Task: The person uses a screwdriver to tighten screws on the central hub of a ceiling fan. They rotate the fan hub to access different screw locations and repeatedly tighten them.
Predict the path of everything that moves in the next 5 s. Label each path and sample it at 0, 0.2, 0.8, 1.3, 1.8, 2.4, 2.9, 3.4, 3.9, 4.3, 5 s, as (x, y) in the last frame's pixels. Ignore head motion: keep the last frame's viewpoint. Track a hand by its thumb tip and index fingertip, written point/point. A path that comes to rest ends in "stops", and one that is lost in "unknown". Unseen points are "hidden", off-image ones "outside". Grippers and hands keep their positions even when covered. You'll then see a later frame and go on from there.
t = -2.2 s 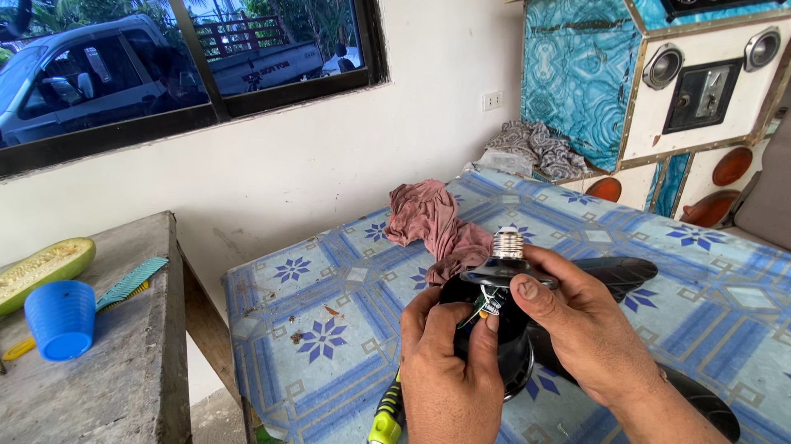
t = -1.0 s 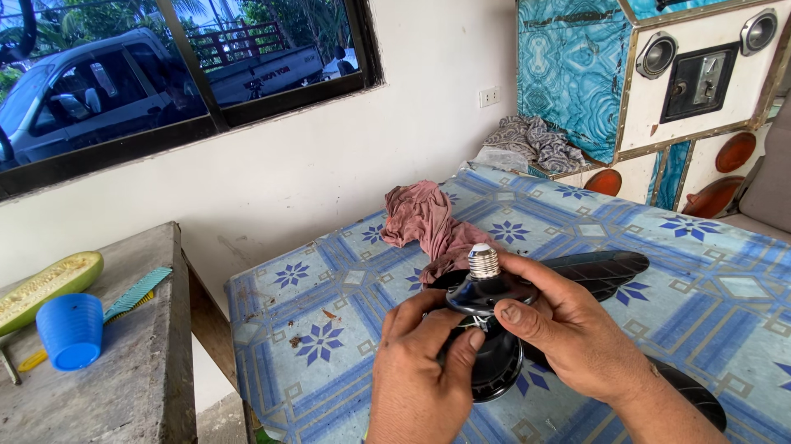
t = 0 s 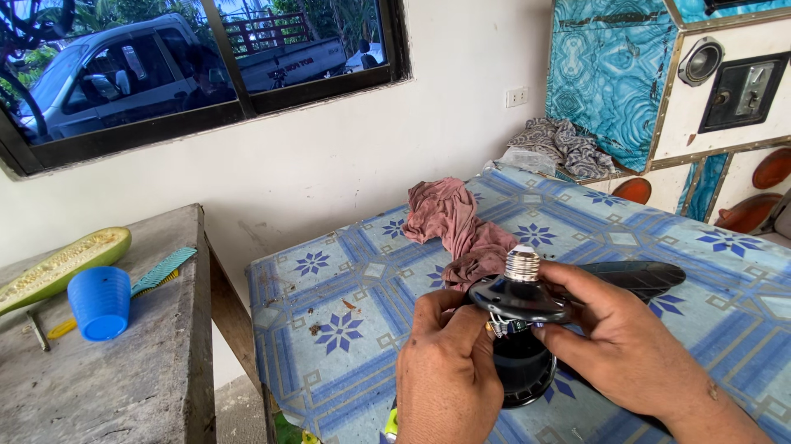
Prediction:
black ceiling fan with bulb-socket hub: (519, 321) (526, 323) (531, 331) (527, 333) (523, 336) (526, 338) (524, 334) stops
left hand: (481, 328)/(490, 311) (493, 329)/(497, 318) (487, 350)/(493, 334) (485, 352)/(499, 332) (512, 346)/(481, 305) (508, 348)/(502, 321) (505, 342)/(499, 323) (514, 346)/(503, 323) (505, 342)/(502, 329) (494, 341)/(498, 333) (498, 336)/(495, 329)
right hand: (540, 335)/(531, 270) (534, 323)/(530, 267) (527, 335)/(516, 274) (528, 333)/(510, 284) (524, 329)/(514, 275) (519, 328)/(512, 281) (521, 321)/(515, 274) (522, 320)/(512, 273) (518, 327)/(510, 269) (520, 330)/(515, 266) (517, 326)/(510, 273)

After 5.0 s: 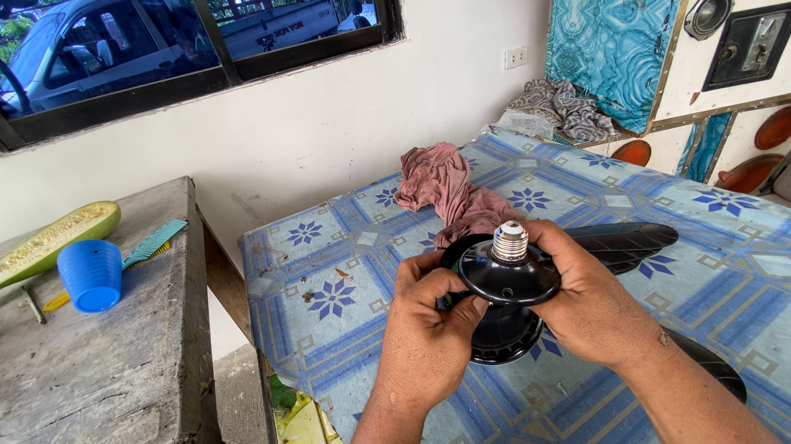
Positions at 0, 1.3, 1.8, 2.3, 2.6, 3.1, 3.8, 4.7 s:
black ceiling fan with bulb-socket hub: (507, 294) (497, 282) (492, 285) (487, 284) (489, 283) (505, 305) (507, 328) (501, 319)
left hand: (484, 297)/(481, 290) (490, 291)/(450, 259) (501, 309)/(438, 235) (501, 315)/(435, 235) (494, 315)/(433, 238) (520, 351)/(453, 241) (517, 368)/(463, 258) (512, 362)/(460, 261)
right hand: (504, 287)/(498, 235) (512, 314)/(496, 224) (508, 275)/(499, 239) (496, 272)/(494, 230) (491, 316)/(489, 236) (525, 353)/(495, 269) (516, 386)/(488, 299) (506, 370)/(485, 286)

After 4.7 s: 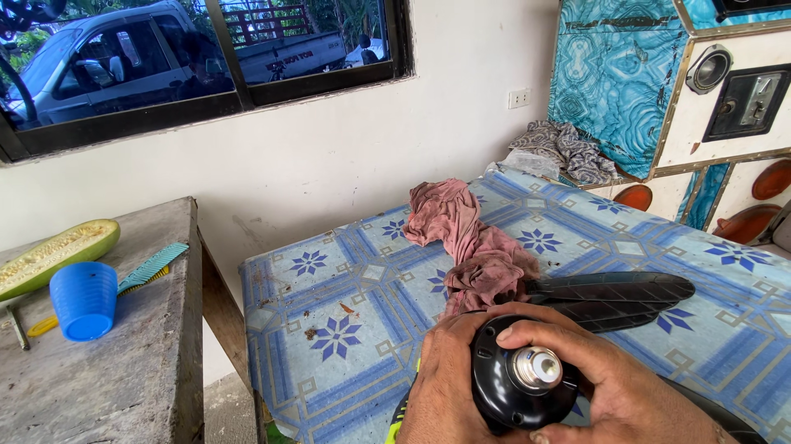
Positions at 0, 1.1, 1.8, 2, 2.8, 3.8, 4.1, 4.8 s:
black ceiling fan with bulb-socket hub: (522, 376) (512, 344) (512, 348) (509, 349) (516, 340) (510, 349) (513, 356) (517, 379)
left hand: (534, 424)/(479, 309) (532, 397)/(466, 297) (531, 396)/(462, 299) (533, 401)/(465, 299) (534, 397)/(466, 294) (528, 396)/(466, 288) (532, 407)/(472, 295) (518, 409)/(469, 324)
right hand: (528, 435)/(505, 337) (519, 376)/(507, 303) (520, 389)/(514, 296) (527, 388)/(517, 297) (542, 375)/(523, 291) (521, 402)/(487, 312) (530, 414)/(494, 328) outside/(490, 357)

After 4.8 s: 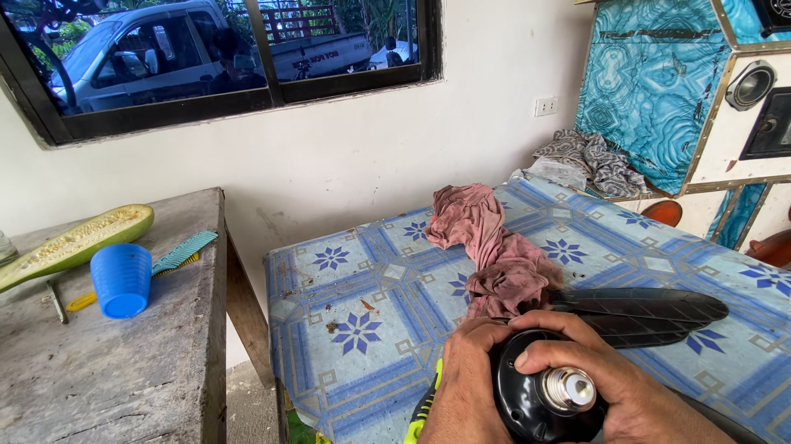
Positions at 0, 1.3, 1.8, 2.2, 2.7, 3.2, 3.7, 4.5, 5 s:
left hand: (544, 419)/(497, 329) (545, 407)/(506, 314) (541, 409)/(504, 327) (543, 404)/(504, 324) (548, 416)/(506, 319) (566, 443)/(507, 322) (562, 428)/(508, 318) (552, 443)/(511, 324) outside/(509, 321)
right hand: outside/(520, 364) (535, 443)/(522, 335) (543, 425)/(519, 345) (547, 433)/(521, 358) (542, 435)/(521, 348) outside/(518, 351) outside/(520, 354) outside/(521, 350) outside/(516, 347)

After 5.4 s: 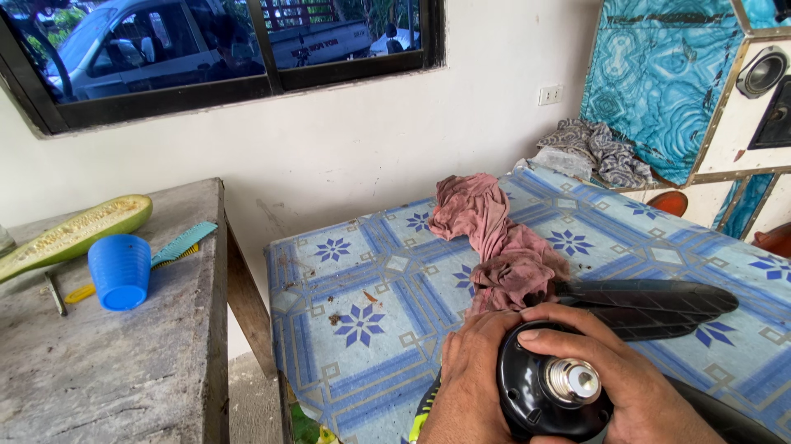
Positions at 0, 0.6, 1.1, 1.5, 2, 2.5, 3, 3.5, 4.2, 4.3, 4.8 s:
black ceiling fan with bulb-socket hub: (552, 381) (543, 377) (551, 376) (535, 380) (537, 386) (545, 405) (542, 406) (544, 401) stops
left hand: (550, 422)/(510, 315) (540, 435)/(505, 305) (499, 408)/(479, 372) outside outside (512, 419)/(500, 413) (505, 416)/(490, 423) (519, 402)/(505, 409) (507, 392)/(493, 404) (505, 399)/(495, 407) (501, 397)/(491, 403)
right hand: outside/(526, 339) (543, 436)/(526, 340) (548, 425)/(537, 328) (534, 429)/(520, 330) (533, 436)/(519, 338) outside/(521, 360) outside/(514, 363) outside/(519, 360) outside/(520, 359) stops

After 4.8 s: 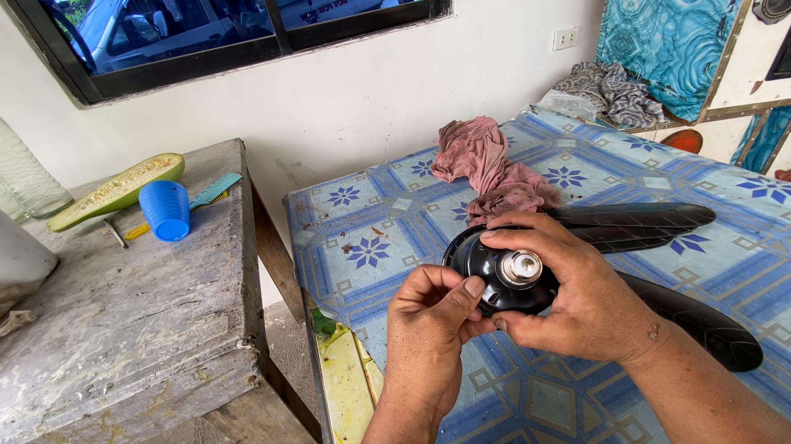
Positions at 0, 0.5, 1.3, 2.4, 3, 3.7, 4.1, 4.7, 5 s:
green and black screwdriver: (428, 305) (428, 305) (428, 305) (418, 260) (427, 267) (351, 249) (373, 276) (392, 283) (398, 285)
small silver screw: (482, 296) (481, 294) (478, 289) (487, 277) stops
left hand: (475, 280)/(467, 286) (471, 281)/(465, 286) (466, 284)/(462, 288) (422, 271)/(404, 248) (459, 255)/(432, 241) (317, 207)/(289, 201) (341, 243)/(290, 210) (386, 259)/(331, 225) (395, 263)/(339, 229)
right hand: (511, 321)/(486, 243) (507, 321)/(486, 242) (508, 325)/(484, 243) (506, 320)/(492, 237) (509, 309)/(498, 231) stops

